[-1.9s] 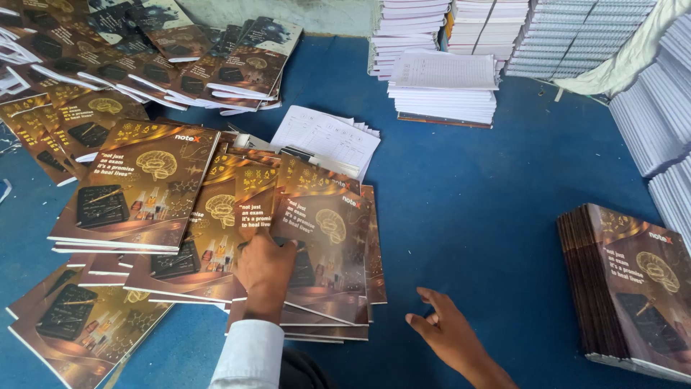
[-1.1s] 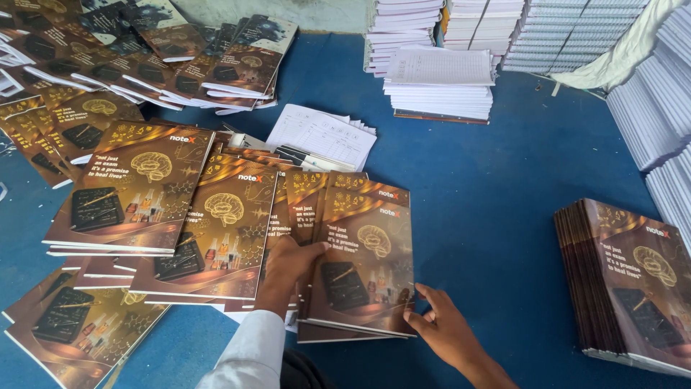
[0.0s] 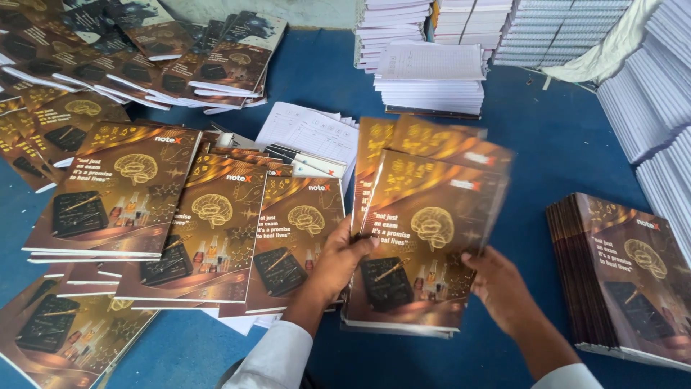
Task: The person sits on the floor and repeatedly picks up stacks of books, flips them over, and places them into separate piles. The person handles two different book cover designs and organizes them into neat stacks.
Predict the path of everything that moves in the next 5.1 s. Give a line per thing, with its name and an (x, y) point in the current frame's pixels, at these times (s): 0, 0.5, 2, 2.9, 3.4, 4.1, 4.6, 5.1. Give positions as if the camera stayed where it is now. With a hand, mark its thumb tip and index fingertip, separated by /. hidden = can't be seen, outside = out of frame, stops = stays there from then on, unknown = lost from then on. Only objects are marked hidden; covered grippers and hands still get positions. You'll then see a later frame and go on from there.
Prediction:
first bunch of brown noteX notebooks: (423, 236) (450, 223) (448, 261) (445, 250) stops
second bunch of brown noteX notebooks: (297, 243) (297, 243) (297, 243) (297, 243) (279, 224) (277, 226) (276, 224) (269, 230)
left hand: (376, 241)/(376, 213) (390, 245)/(380, 200) (382, 242)/(368, 233) (352, 266)/(342, 268) (327, 203)/(327, 210) (279, 187)/(286, 199) (273, 191)/(280, 196) (278, 193)/(286, 199)
right hand: (469, 256)/(457, 249) (499, 240)/(498, 221) (482, 272)/(477, 279) (360, 243)/(368, 239) (315, 230)/(315, 227) (294, 231)/(311, 229) (304, 211)/(307, 220) (285, 224)/(283, 224)

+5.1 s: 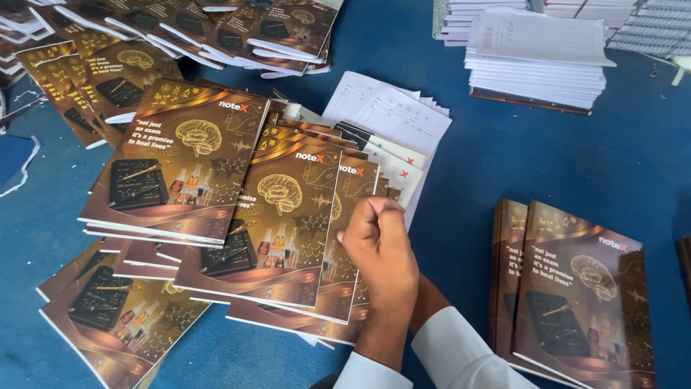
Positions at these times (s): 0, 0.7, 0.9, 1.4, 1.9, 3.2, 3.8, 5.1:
second bunch of brown noteX notebooks: (351, 238) (429, 225) (466, 229) (546, 273) (601, 293) (637, 253) outside (665, 288)
left hand: (391, 205)/(402, 215) (412, 212)/(409, 209) (425, 224)/(408, 217) (484, 254)/(454, 252) (548, 297)/(518, 277) (580, 286)/(568, 251) (605, 319)/(550, 214) (617, 309)/(573, 256)
right hand: (368, 232)/(363, 229) (455, 226)/(453, 220) (511, 231)/(508, 228) (603, 279)/(603, 263) (642, 297)/(649, 278) (687, 299)/(672, 280) outside (689, 317)/(680, 297)

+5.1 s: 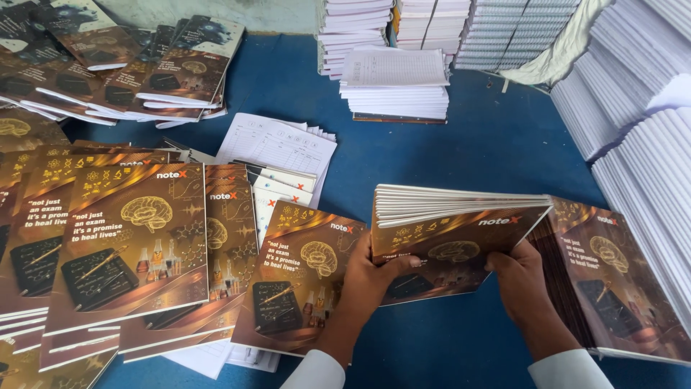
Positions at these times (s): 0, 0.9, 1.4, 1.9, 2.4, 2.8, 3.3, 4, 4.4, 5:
second bunch of brown noteX notebooks: (453, 240) (477, 243) (492, 239) (495, 233) (476, 246) (442, 292) (432, 277) (589, 264) (623, 284) (611, 284)
left hand: (420, 260)/(400, 231) (399, 262)/(396, 243) (417, 263)/(407, 250) (413, 242)/(355, 211) (421, 261)/(420, 257) (406, 285)/(402, 280) (401, 268)/(396, 260) (565, 239)/(554, 234) (617, 256)/(605, 254) (612, 253)/(574, 265)
right hand: (489, 259)/(481, 246) (357, 234)/(368, 230) (413, 299)/(398, 252) (507, 214)/(512, 207) (540, 243)/(535, 244) (500, 299)/(496, 315) outside (492, 375)/(489, 353) (498, 382)/(492, 359) (493, 381)/(488, 357)

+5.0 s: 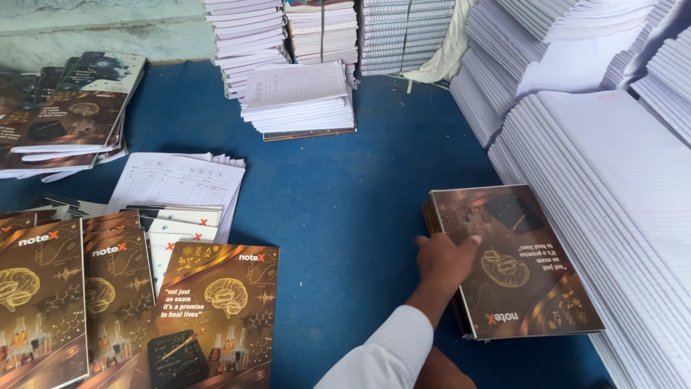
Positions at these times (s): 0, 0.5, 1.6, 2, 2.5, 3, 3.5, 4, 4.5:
brown noteX notebook with brain cover: (214, 319) (214, 319) (286, 325) (268, 332) (206, 303) (136, 277) stops
bunch of blue-and-white face-cover notebooks: (181, 230) (181, 230) (181, 230) (181, 230) (181, 230) (187, 261) (186, 258) (181, 256) (175, 230)
left hand: (477, 238)/(453, 253) (318, 265)/(304, 258) (264, 318)/(234, 306) (269, 334)/(239, 306) (267, 328)/(237, 300) (265, 328)/(240, 308) (266, 328)/(240, 309) (270, 320)/(250, 301) (272, 318)/(257, 294)
right hand: (381, 385)/(384, 360) (378, 381)/(381, 356) (368, 359)/(375, 346) (258, 275)/(262, 254) (182, 242)/(204, 205) (177, 240)/(206, 201) (181, 213)/(189, 221) (143, 268)/(156, 263) (145, 243)/(154, 240)

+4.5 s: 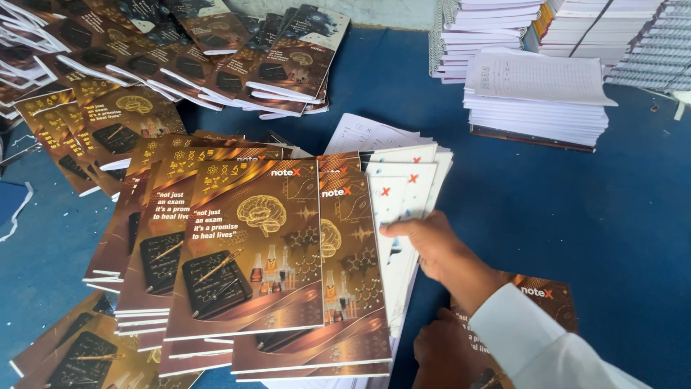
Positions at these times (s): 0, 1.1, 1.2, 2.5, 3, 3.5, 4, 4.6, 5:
brown noteX notebook with brain cover: (529, 313) (529, 313) (544, 294) hidden hidden hidden hidden hidden hidden
bunch of blue-and-white face-cover notebooks: (402, 221) (595, 348) (588, 356) outside (621, 376) (608, 376) (624, 384) outside (578, 378)
brown noteX notebook with brain cover: hidden hidden hidden (447, 337) (447, 337) (454, 330) (503, 372) (492, 313) hidden
left hand: (480, 357)/(453, 316) (457, 285)/(471, 330) (475, 292)/(488, 332) outside/(546, 312) (541, 387)/(520, 339) (433, 329)/(392, 285) (469, 341)/(435, 323) (518, 376)/(495, 356) (530, 364)/(502, 325)
right hand: (385, 231)/(386, 228) (654, 343)/(637, 345) (631, 353)/(613, 354) outside/(674, 367) outside outside outside outside outside/(617, 368)

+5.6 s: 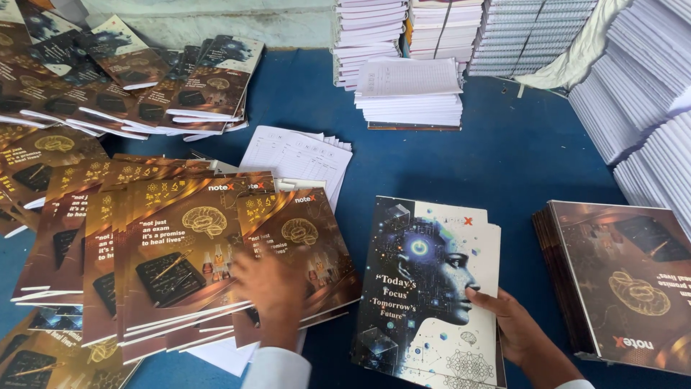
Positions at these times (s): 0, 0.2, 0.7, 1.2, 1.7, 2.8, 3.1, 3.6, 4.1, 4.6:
bunch of blue-and-white face-cover notebooks: (430, 290) (432, 287) (434, 290) (443, 296) (442, 300) (420, 288) (413, 283) (439, 244) (440, 251) (452, 256)
brown noteX notebook with brain cover: (297, 257) (304, 252) (351, 263) (365, 282) (365, 282) hidden hidden hidden hidden hidden
brown noteX notebook with brain cover: (184, 249) (199, 248) (287, 258) (310, 267) (324, 248) (354, 253) (383, 190) (434, 150) hidden hidden
left hand: (306, 249)/(257, 245) (300, 268)/(242, 251) (343, 294)/(325, 251) (314, 269)/(271, 247) (357, 273)/(331, 249) (371, 255)/(338, 248) (391, 274)/(374, 249) (399, 263)/(382, 240) (397, 277)/(356, 216) (391, 271)/(386, 233)
right hand: (470, 293)/(462, 293) (473, 292)/(464, 293) (473, 293)/(466, 295) (483, 297)/(474, 299) (477, 298)/(474, 301) (459, 289)/(460, 284) (452, 287)/(452, 267) (486, 260)/(499, 237) (479, 275)/(473, 253) (489, 271)/(486, 257)

